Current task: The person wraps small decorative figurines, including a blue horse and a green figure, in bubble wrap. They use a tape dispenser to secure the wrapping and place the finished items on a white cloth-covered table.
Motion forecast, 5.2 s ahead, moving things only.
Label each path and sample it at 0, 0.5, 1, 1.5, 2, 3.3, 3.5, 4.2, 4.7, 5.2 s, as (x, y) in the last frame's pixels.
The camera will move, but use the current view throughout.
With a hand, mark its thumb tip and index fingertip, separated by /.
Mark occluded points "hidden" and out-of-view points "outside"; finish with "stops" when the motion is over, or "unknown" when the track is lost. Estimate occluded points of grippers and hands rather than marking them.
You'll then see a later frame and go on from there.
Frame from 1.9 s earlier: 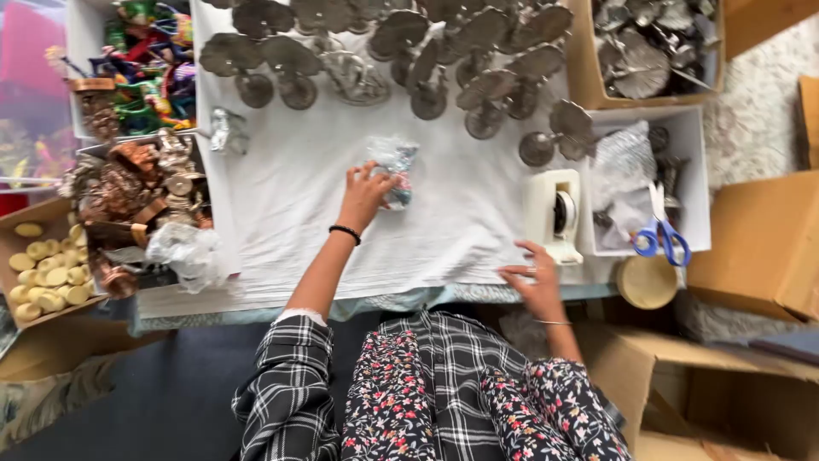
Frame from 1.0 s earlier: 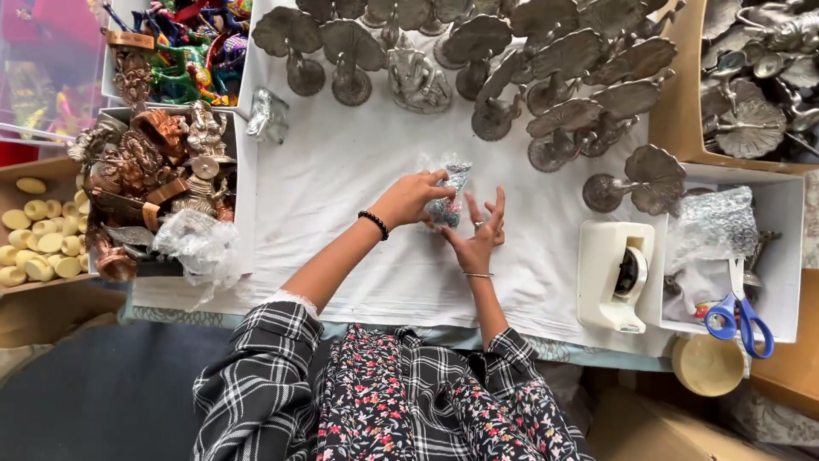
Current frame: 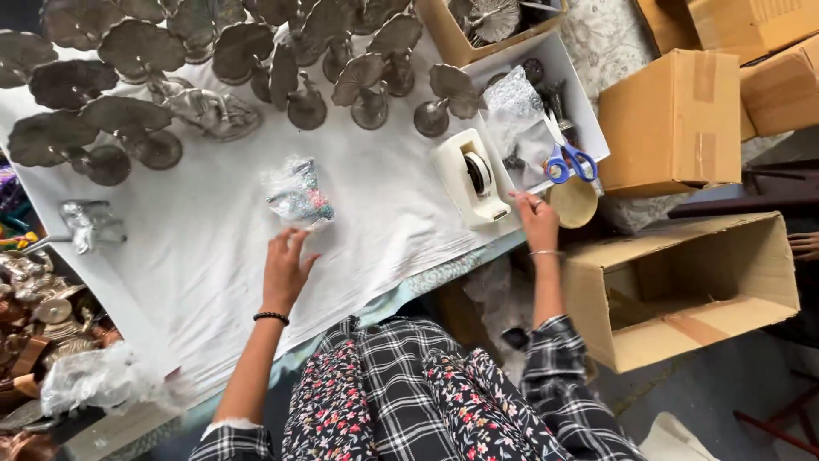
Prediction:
blue horse figurine in bubble wrap: (299, 196) (309, 206) (298, 206) (299, 215) (293, 213) (299, 204) (301, 207) (281, 207) (323, 250) (373, 270)
left hand: (319, 258)/(303, 233) (320, 253)/(302, 230) (303, 247)/(288, 249) (316, 259)/(305, 248) (299, 247)/(301, 251) (303, 227)/(308, 215) (304, 228)/(308, 220) (283, 224)/(251, 201) (309, 242)/(310, 231) (371, 257)/(371, 248)
right hand: (519, 195)/(512, 193) (505, 208)/(503, 205) (507, 218)/(506, 221) (506, 225)/(504, 223) (502, 250)/(505, 243) (308, 242)/(317, 226) (308, 237)/(330, 216) (328, 219)/(322, 218) (331, 262)/(331, 246) (386, 253)/(381, 241)

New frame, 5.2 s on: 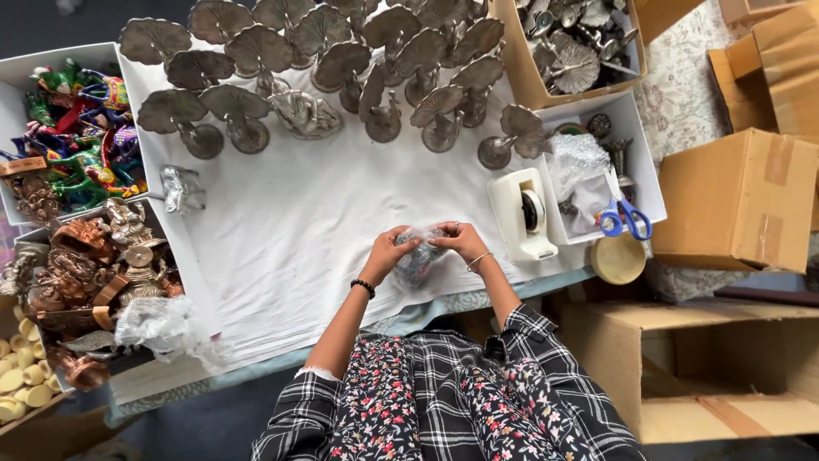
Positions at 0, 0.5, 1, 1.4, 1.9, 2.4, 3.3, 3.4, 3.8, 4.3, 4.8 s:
blue horse figurine in bubble wrap: (417, 256) (428, 255) (426, 259) (436, 244) stops
left hand: (419, 241)/(420, 235) (425, 229)/(427, 226) (428, 238)/(430, 226) (431, 243)/(427, 226) (436, 238)/(432, 223) (436, 234)/(430, 219) (432, 238)/(432, 223) (431, 237)/(431, 222) (436, 237)/(428, 218) (443, 230)/(433, 215) (440, 226)/(440, 215)
right hand: (433, 242)/(430, 231) (444, 232)/(439, 229) (440, 237)/(435, 230) (464, 236)/(454, 221) (548, 236)/(546, 237) (553, 256)/(560, 260) (432, 232)/(447, 243) (438, 240)/(453, 258) (559, 230)/(554, 229) (553, 235)/(547, 241) (553, 255)/(559, 258)

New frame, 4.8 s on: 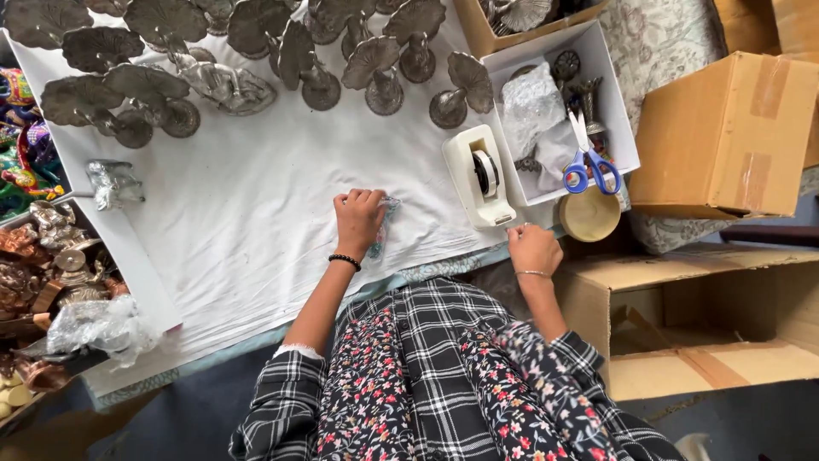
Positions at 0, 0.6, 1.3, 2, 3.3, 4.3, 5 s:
blue horse figurine in bubble wrap: (377, 225) (370, 237) (369, 240) (368, 243) (370, 237) (337, 249) (351, 203)
left hand: (384, 208)/(382, 197) (384, 207)/(383, 204) (383, 209)/(385, 209) (382, 250)/(367, 210) (384, 244)/(342, 209) (308, 243)/(306, 196) (315, 239)/(347, 215)
right hand: (509, 230)/(517, 233) (411, 211)/(406, 219) (398, 201)/(398, 209) (393, 217)/(389, 216) (367, 198)/(366, 188) (350, 224)/(344, 216) (376, 189)/(372, 182)

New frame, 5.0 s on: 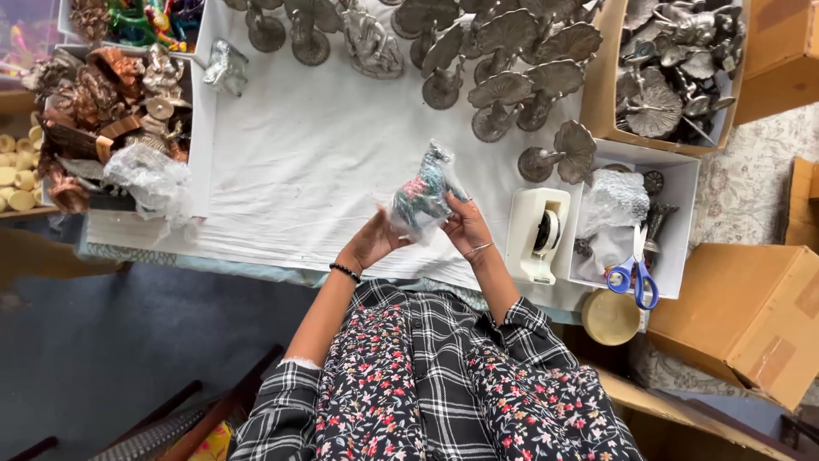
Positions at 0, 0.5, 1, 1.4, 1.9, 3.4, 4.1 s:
blue horse figurine in bubble wrap: (424, 195) (373, 183) (368, 175) (367, 176) (367, 170) (367, 168) (386, 164)
left hand: (382, 207)/(413, 203) (361, 204)/(359, 198) (363, 211)/(375, 197) (356, 224)/(364, 213) (358, 213)/(364, 206) (362, 194)/(362, 193) (383, 195)/(397, 166)
right hand: (450, 195)/(449, 187) (454, 207)/(444, 198) (421, 228)/(422, 210) (398, 215)/(383, 206) (379, 211)/(372, 206) (557, 274)/(557, 266) (541, 297)/(537, 297)

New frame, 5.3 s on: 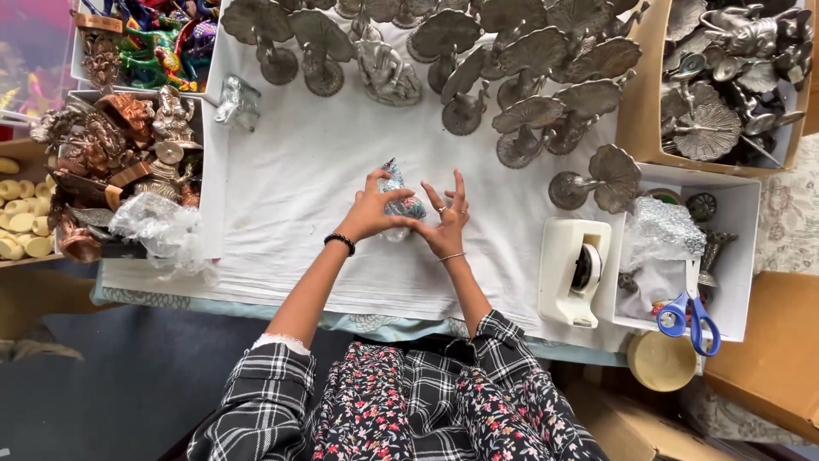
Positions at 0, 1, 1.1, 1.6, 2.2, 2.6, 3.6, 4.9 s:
blue horse figurine in bubble wrap: (399, 201) (405, 201) (410, 196) (403, 207) (399, 202) (398, 202) (292, 160) (293, 168)
bubble wrap piece: (663, 232) (663, 232) (663, 232) (663, 232) (663, 232) (663, 232) (663, 232) (707, 260)
left hand: (411, 227)/(410, 198) (417, 210)/(414, 188) (419, 241)/(417, 189) (415, 243)/(408, 193) (401, 246)/(409, 196) (401, 240)/(406, 194) (282, 164)/(278, 162) (312, 191)/(304, 198)
right hand: (401, 226)/(420, 185) (586, 309)/(586, 309) (594, 315)/(611, 302) (515, 338)/(519, 324) (403, 238)/(404, 223) (399, 218)/(402, 186) (473, 247)/(462, 244) (683, 281)/(699, 278)

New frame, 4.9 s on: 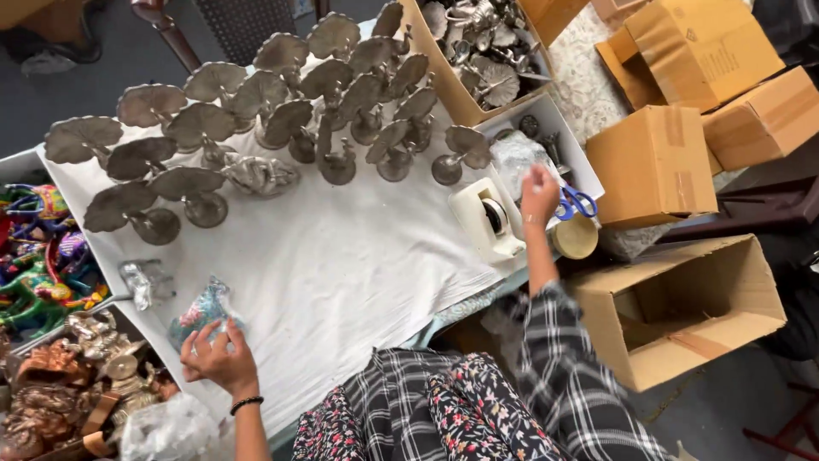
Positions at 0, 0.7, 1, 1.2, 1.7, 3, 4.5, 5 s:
blue horse figurine in bubble wrap: (205, 320) (224, 327) stops
small white cloth: hidden hidden hidden hidden (539, 195) (460, 300) (391, 263) (390, 245)
bubble wrap piece: (517, 156) (567, 140) (567, 140) (535, 155) (513, 159) (513, 159) (513, 159) hidden
left hand: (236, 323)/(235, 335) (345, 303)/(346, 305) (379, 285)/(381, 286) (404, 277)/(404, 283) (386, 286)/(389, 291) (429, 278)/(437, 281) (68, 306)/outside outside
right hand: (527, 174)/(533, 166) (543, 209)/(551, 195) (517, 195)/(525, 151) (514, 177)/(516, 165) (533, 212)/(534, 175) (445, 281)/(420, 277) (419, 252)/(425, 258) (418, 232)/(422, 236)

